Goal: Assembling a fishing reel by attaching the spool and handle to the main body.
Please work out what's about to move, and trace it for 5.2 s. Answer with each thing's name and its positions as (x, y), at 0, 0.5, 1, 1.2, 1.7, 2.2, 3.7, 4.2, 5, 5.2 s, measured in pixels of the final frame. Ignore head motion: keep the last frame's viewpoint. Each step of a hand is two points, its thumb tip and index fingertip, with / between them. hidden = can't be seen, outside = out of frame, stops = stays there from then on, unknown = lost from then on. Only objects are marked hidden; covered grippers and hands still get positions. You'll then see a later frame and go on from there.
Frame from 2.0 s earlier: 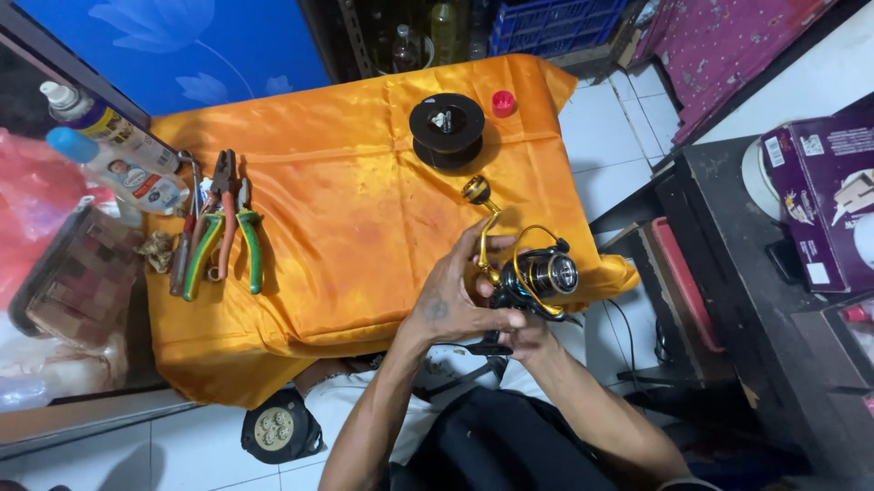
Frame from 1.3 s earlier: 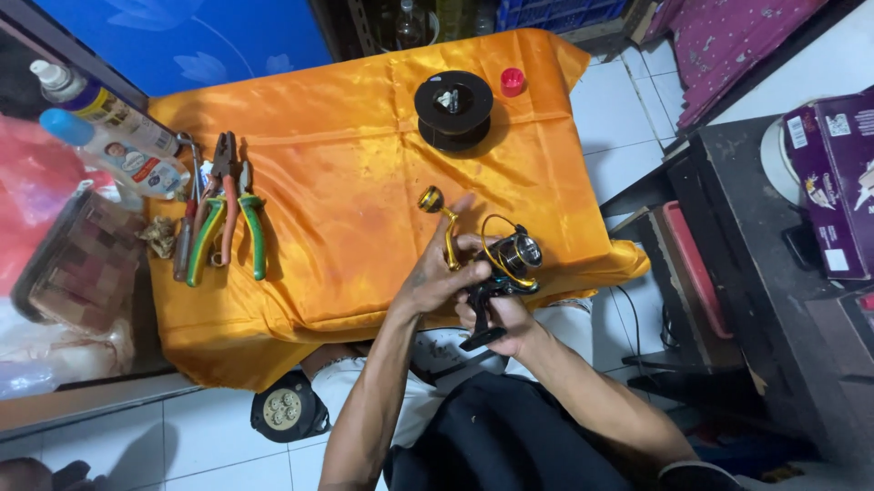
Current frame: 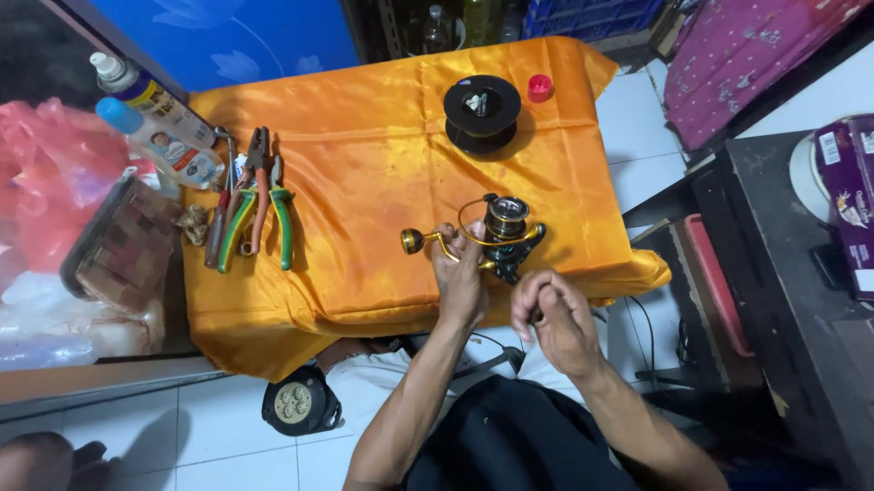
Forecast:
black and gold spinning fishing reel: (504, 239) (513, 247) (515, 245) (513, 243) (527, 229) (521, 217) (452, 251) (460, 255) (444, 250) (446, 249)
left hand: (476, 226)/(453, 227) (446, 220)/(439, 210) (455, 246)/(419, 208) (352, 258)/(422, 195) (350, 232)/(409, 197) (418, 272)/(467, 198) (299, 259)/(365, 178) (487, 283)/(386, 216) (481, 283)/(457, 218) (486, 284)/(460, 219)
right hand: (548, 287)/(525, 306) (576, 276)/(563, 322) (579, 277)/(568, 321) (579, 276)/(567, 322) (592, 257)/(570, 296) (527, 252)/(515, 284) (504, 316)/(507, 346) (483, 324)/(489, 350) (484, 320)/(484, 297) (482, 258)/(470, 215)

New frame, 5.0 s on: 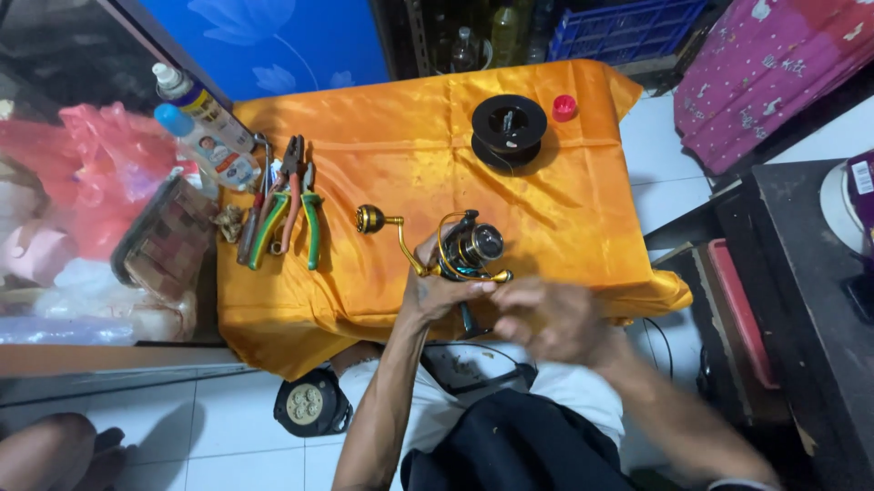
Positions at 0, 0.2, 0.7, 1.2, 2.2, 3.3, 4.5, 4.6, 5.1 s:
black and gold spinning fishing reel: (464, 254) (467, 253) (467, 251) (468, 247) (476, 239) (475, 237) (479, 238) stops
left hand: (499, 288)/(478, 224) (504, 289)/(482, 225) (506, 285)/(481, 214) (502, 280)/(482, 213) (504, 276)/(485, 205) (500, 277)/(486, 208) (511, 283)/(497, 217) (508, 279)/(498, 213) (503, 275)/(494, 209)
right hand: (501, 324)/(502, 301) (502, 263)/(492, 221) (485, 262)/(514, 249) (519, 269)/(485, 245) (508, 256)/(490, 226) (516, 258)/(482, 229) (523, 256)/(495, 236) (519, 261)/(498, 233) (509, 241)/(508, 224)

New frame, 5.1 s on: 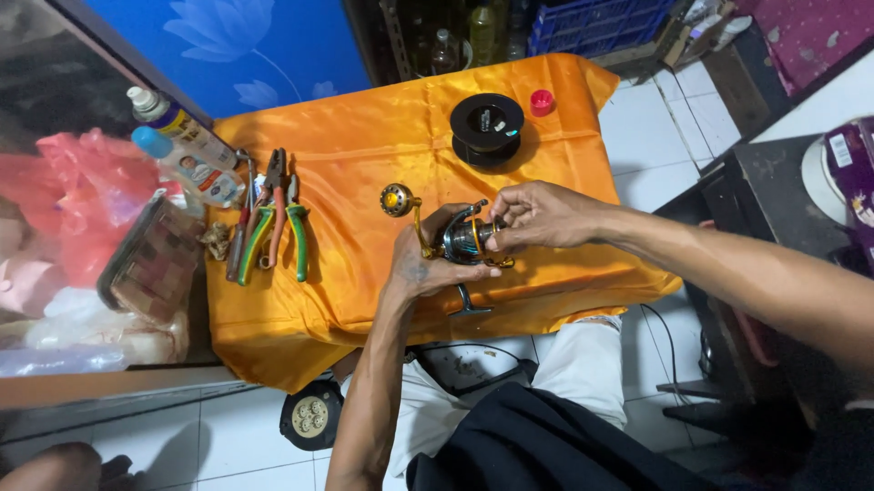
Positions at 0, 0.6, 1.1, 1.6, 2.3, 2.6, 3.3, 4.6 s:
black and gold spinning fishing reel: (464, 239) (448, 221) (439, 215) (442, 221) (451, 227) (448, 227) (446, 230) (467, 226)
left hand: (488, 277)/(474, 211) (482, 253)/(457, 192) (478, 243)/(456, 192) (477, 253)/(453, 194) (473, 260)/(454, 200) (473, 257)/(453, 194) (471, 260)/(451, 200) (491, 261)/(476, 203)
right hand: (492, 242)/(491, 226) (495, 264)/(470, 223) (500, 242)/(491, 244) (487, 224)/(459, 202) (488, 244)/(470, 219) (477, 231)/(469, 217) (488, 239)/(460, 226) (500, 243)/(492, 208)

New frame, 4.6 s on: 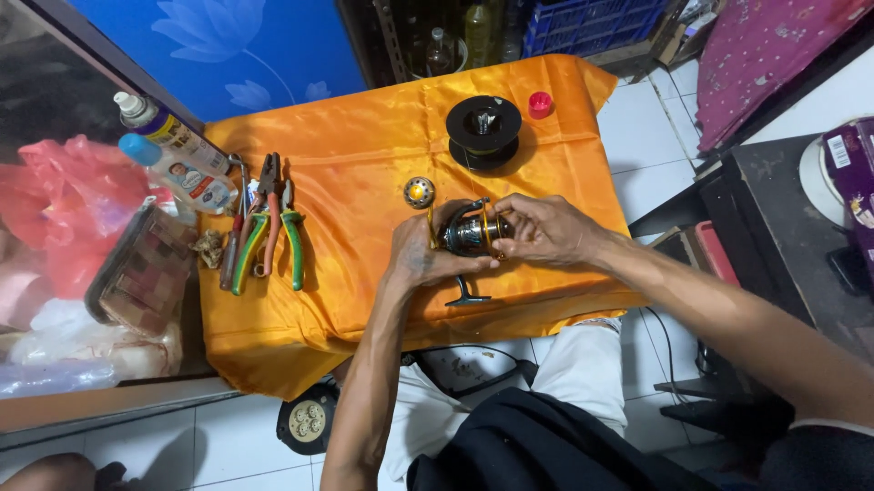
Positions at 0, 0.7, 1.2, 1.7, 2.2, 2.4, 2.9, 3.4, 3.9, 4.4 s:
left hand: (490, 269)/(474, 208) (497, 273)/(480, 213) (496, 275)/(480, 217) (493, 273)/(477, 214) (496, 274)/(476, 214) (493, 273)/(475, 213) (493, 264)/(470, 196) (494, 269)/(459, 178) (499, 270)/(462, 177) (489, 267)/(460, 184)
right hand: (499, 248)/(491, 213) (510, 252)/(505, 216) (504, 257)/(485, 229) (497, 241)/(491, 212) (490, 237)/(493, 228) (490, 223)/(495, 240) (485, 243)/(480, 219) (475, 247)/(475, 213) (486, 244)/(486, 210) (497, 238)/(485, 224)

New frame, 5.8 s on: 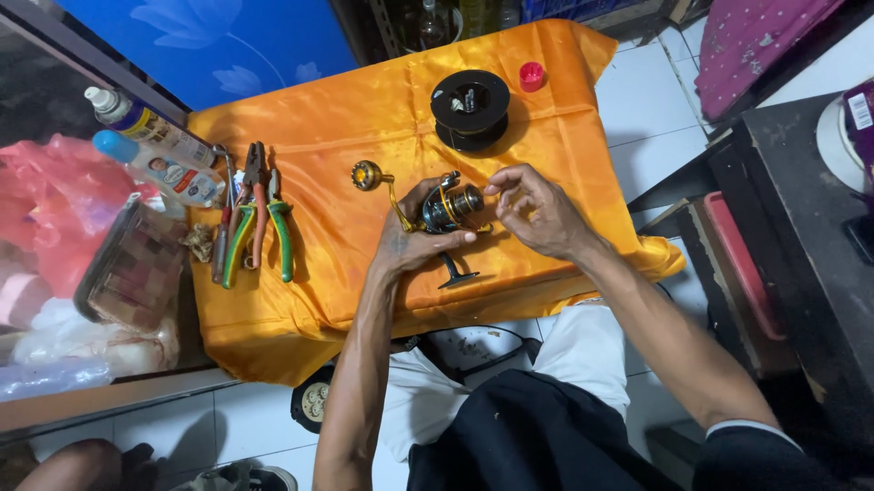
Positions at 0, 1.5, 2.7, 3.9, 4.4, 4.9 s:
black and gold spinning fishing reel: (444, 209) (394, 202) (419, 231) (434, 223) (443, 224) (447, 224)
left hand: (482, 246)/(461, 185) (430, 213)/(394, 176) (444, 252)/(424, 202) (453, 248)/(437, 194) (471, 251)/(454, 195) (474, 245)/(459, 187)
right hand: (499, 212)/(493, 179) (461, 205)/(466, 218) (449, 237)/(450, 227) (475, 241)/(457, 204) (469, 213)/(477, 229) (477, 247)/(489, 221)

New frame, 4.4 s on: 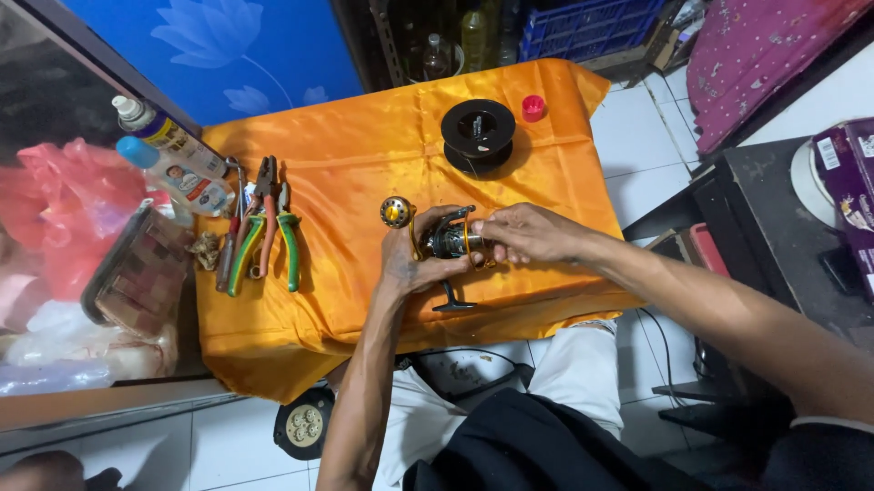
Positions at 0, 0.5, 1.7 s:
right hand: (475, 229)/(481, 245) (481, 262)/(492, 239) (482, 262)/(477, 217)

